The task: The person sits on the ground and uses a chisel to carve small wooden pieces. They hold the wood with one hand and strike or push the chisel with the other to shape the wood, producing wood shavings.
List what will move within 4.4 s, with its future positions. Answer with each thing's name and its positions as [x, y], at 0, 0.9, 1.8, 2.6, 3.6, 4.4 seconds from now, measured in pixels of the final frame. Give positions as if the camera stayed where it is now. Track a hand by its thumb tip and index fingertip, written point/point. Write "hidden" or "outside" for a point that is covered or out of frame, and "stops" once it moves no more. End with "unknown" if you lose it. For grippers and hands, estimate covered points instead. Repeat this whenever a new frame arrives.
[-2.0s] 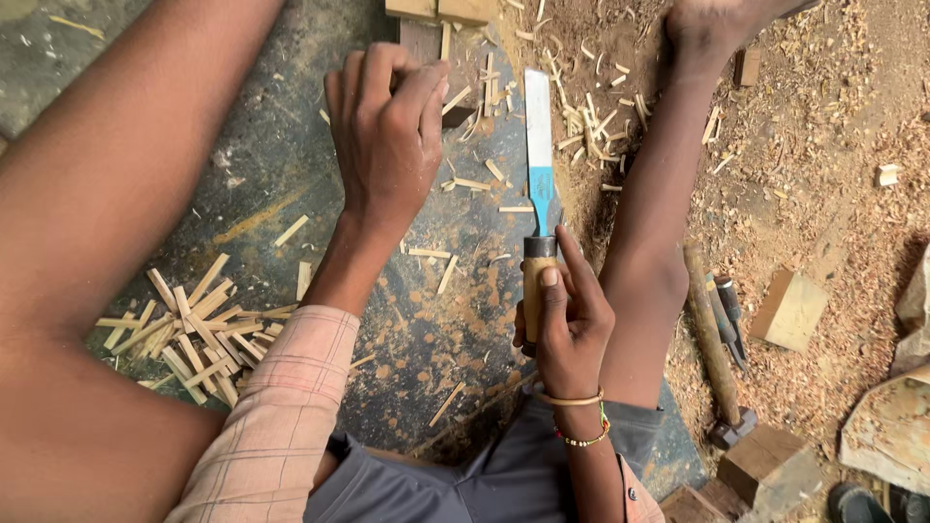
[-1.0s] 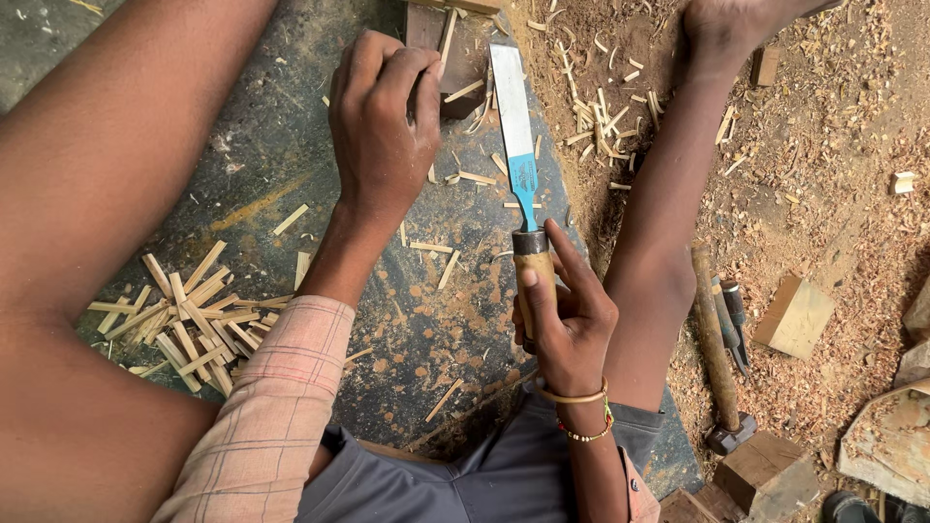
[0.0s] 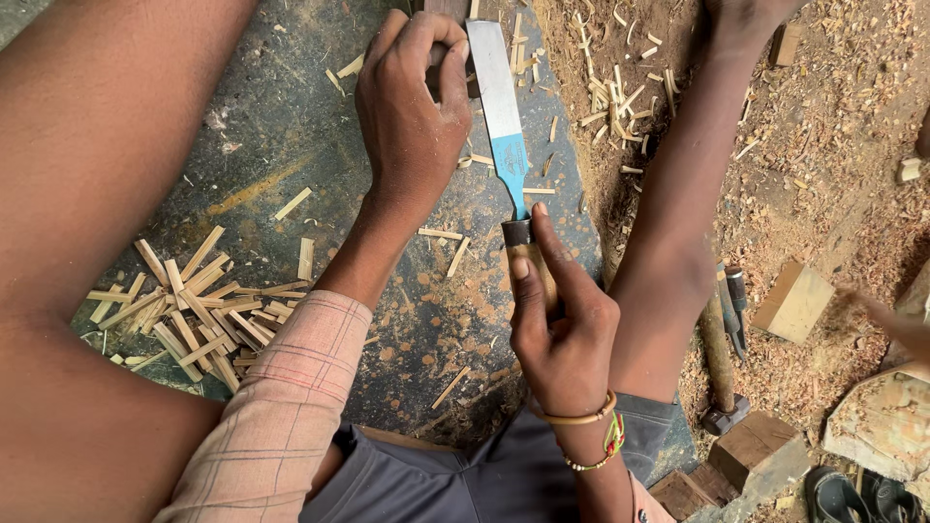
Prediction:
chisel with blue blade and wooden handle: [513, 180] [546, 158] [543, 182] [544, 180] [516, 171] [575, 167]
thin pale wooden stick: [474, 9] [492, 17] [479, 7] [482, 6] hidden [482, 2]
left hand: [455, 44]/[453, 49] [468, 50]/[468, 45] [474, 49]/[461, 51] [469, 41]/[458, 42] [459, 31]/[441, 38] [470, 29]/[467, 23]
right hand: [527, 256]/[545, 203] [548, 246]/[574, 193] [558, 266]/[573, 215] [549, 264]/[564, 215] [526, 242]/[543, 195] [570, 273]/[594, 220]

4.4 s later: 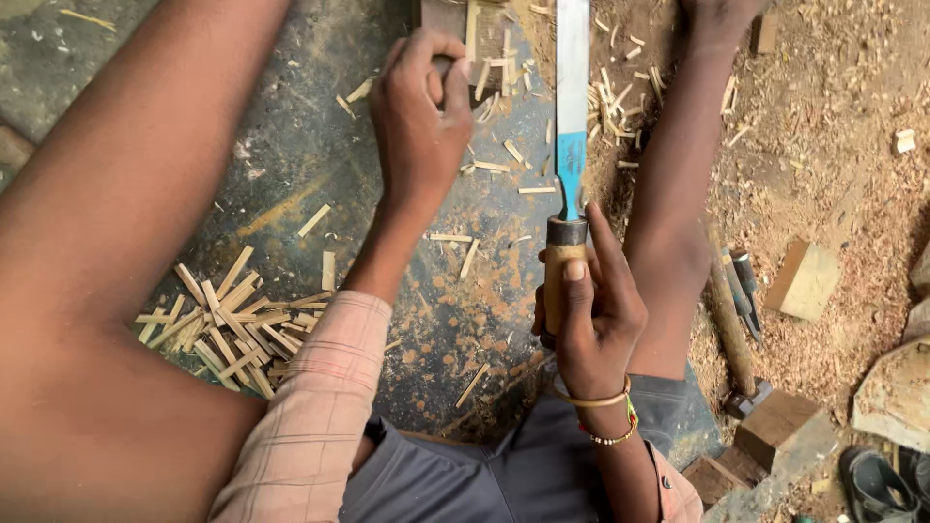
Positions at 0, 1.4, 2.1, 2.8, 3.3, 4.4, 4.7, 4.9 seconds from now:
chisel with blue blade and wooden handle: [570, 171] [560, 235] [548, 231] [556, 236] [551, 242] [512, 221] [510, 219] [522, 218]
thin pale wooden stick: [471, 32] [481, 31] [493, 46] [654, 149] hidden hidden hidden hidden
left hand: [462, 56]/[458, 52] [467, 54]/[454, 56] [481, 74]/[472, 73] [640, 162]/[628, 155] [473, 225]/[463, 204] [308, 232]/[312, 222] [314, 254]/[317, 250] [343, 229]/[341, 221]
right hand: [574, 271]/[593, 219] [573, 289]/[580, 249] [564, 287]/[568, 249] [573, 293]/[574, 255] [566, 297]/[569, 258] [520, 283]/[538, 228] [519, 282]/[537, 227] [530, 286]/[545, 230]

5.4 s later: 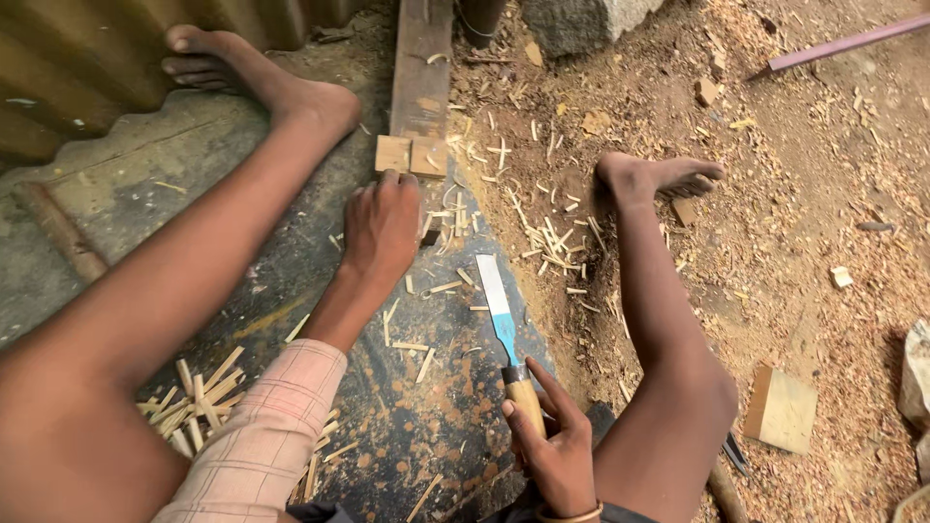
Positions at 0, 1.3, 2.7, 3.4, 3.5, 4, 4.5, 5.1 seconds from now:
chisel with blue blade and wooden handle: [509, 346] [487, 335] [455, 282] [434, 266] [431, 258] [475, 270] [449, 279] [446, 279]
right hand: [505, 403]/[530, 357] [485, 393]/[510, 348] [467, 343]/[480, 301] [437, 324]/[453, 283] [431, 314]/[449, 273] [470, 330]/[496, 286] [455, 343]/[474, 300] [453, 341]/[467, 298]

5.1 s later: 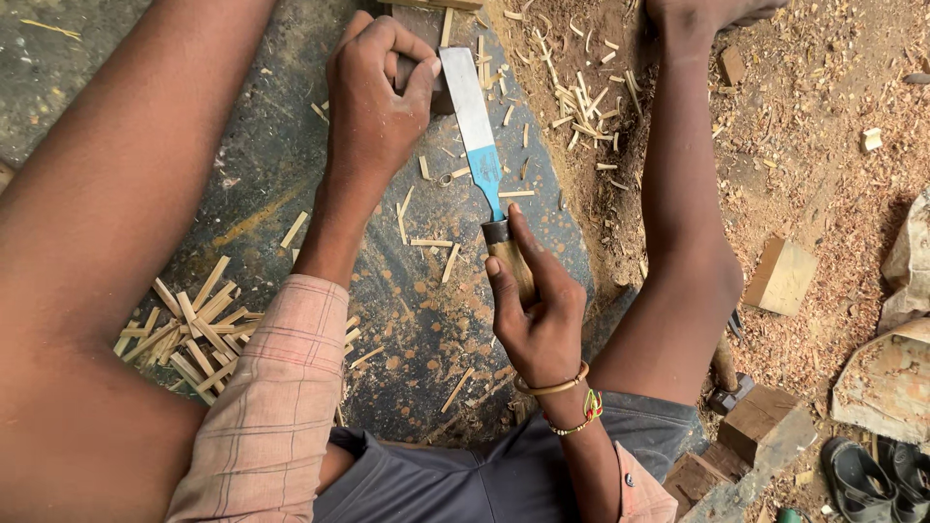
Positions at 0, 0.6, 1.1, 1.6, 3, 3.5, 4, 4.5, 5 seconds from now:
chisel with blue blade and wooden handle: [488, 182] [473, 154] [523, 185] [501, 180] [550, 189] [500, 222] [503, 238] [482, 226] [494, 181]
thin pale wooden stick: [446, 30] [440, 22] [454, 37] [457, 28] [440, 24] [537, 92] [466, 43] [431, 25] [429, 13]
left hand: [433, 63]/[419, 66] [433, 60]/[422, 42] [444, 73]/[439, 61] [436, 62]/[428, 66] [422, 56]/[409, 56] [510, 105]/[510, 96] [446, 74]/[441, 72] [423, 57]/[414, 65] [420, 43]/[415, 52]
right hand: [496, 262]/[517, 209] [478, 234]/[507, 178] [521, 261]/[546, 203] [508, 260]/[526, 205] [542, 273]/[572, 220] [499, 283]/[524, 238] [493, 300]/[519, 248] [481, 290]/[505, 243] [496, 258]/[516, 202]

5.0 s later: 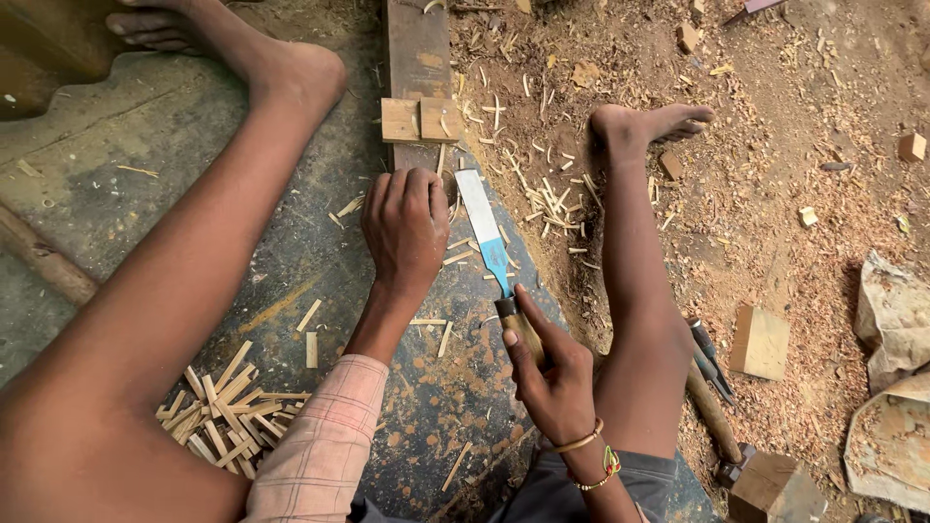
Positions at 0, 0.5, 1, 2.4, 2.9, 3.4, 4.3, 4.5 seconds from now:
chisel with blue blade and wooden handle: [498, 272] [506, 266] [487, 269] [489, 262] [478, 241] [505, 279] [509, 271] [511, 255]
thin pale wooden stick: [440, 160] [452, 163] [447, 163] [443, 156] [443, 146] [443, 164] [456, 185] [457, 187]
left hand: [435, 179]/[431, 185] [442, 184]/[436, 180] [440, 185]/[431, 182] [437, 182]/[429, 182] [437, 182]/[429, 181] [434, 187]/[428, 173] [454, 202]/[443, 203] [453, 203]/[442, 204]
right hand: [507, 334]/[518, 287] [526, 331]/[531, 285] [497, 326]/[508, 284] [504, 325]/[511, 283] [488, 307]/[499, 265] [515, 345]/[529, 301] [524, 329]/[529, 289] [520, 307]/[527, 270]

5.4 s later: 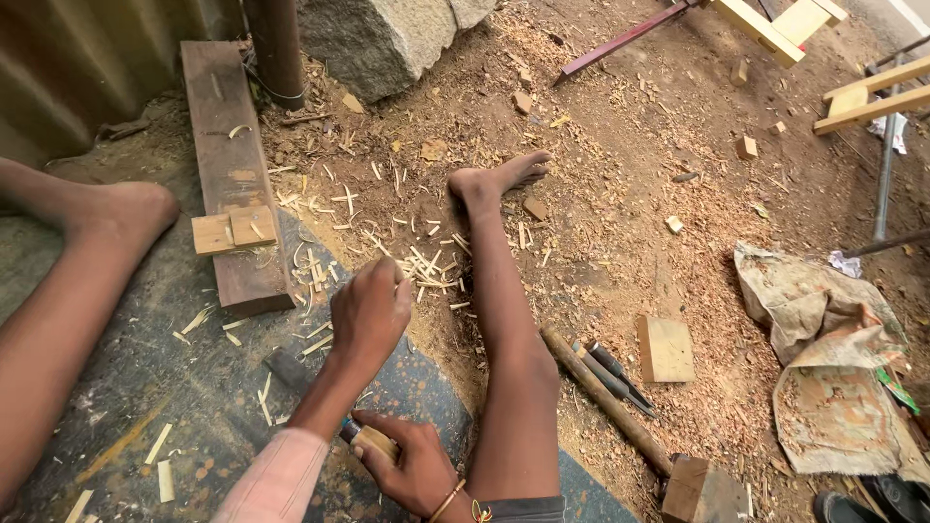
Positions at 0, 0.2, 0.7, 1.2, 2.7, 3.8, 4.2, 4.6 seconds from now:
chisel with blue blade and wooden handle: [334, 414] [330, 412] [341, 425] [334, 414] [292, 366] [348, 344] [331, 343] [336, 345]
thin pale wooden stick: hidden hidden hidden hidden [165, 414] [254, 275] [228, 272] [225, 270]
left hand: [410, 276]/[398, 278] [423, 272]/[408, 256] [157, 469]/[145, 434] outside [167, 434]/[161, 419] [260, 292]/[251, 281] [240, 284]/[218, 264] [224, 290]/[216, 275]
right hand: [363, 449]/[358, 416] [362, 456]/[359, 425] [368, 480]/[373, 427] [364, 472]/[368, 413] [319, 424]/[326, 381] [360, 392]/[375, 360] [347, 393]/[361, 361] [346, 403]/[364, 353]

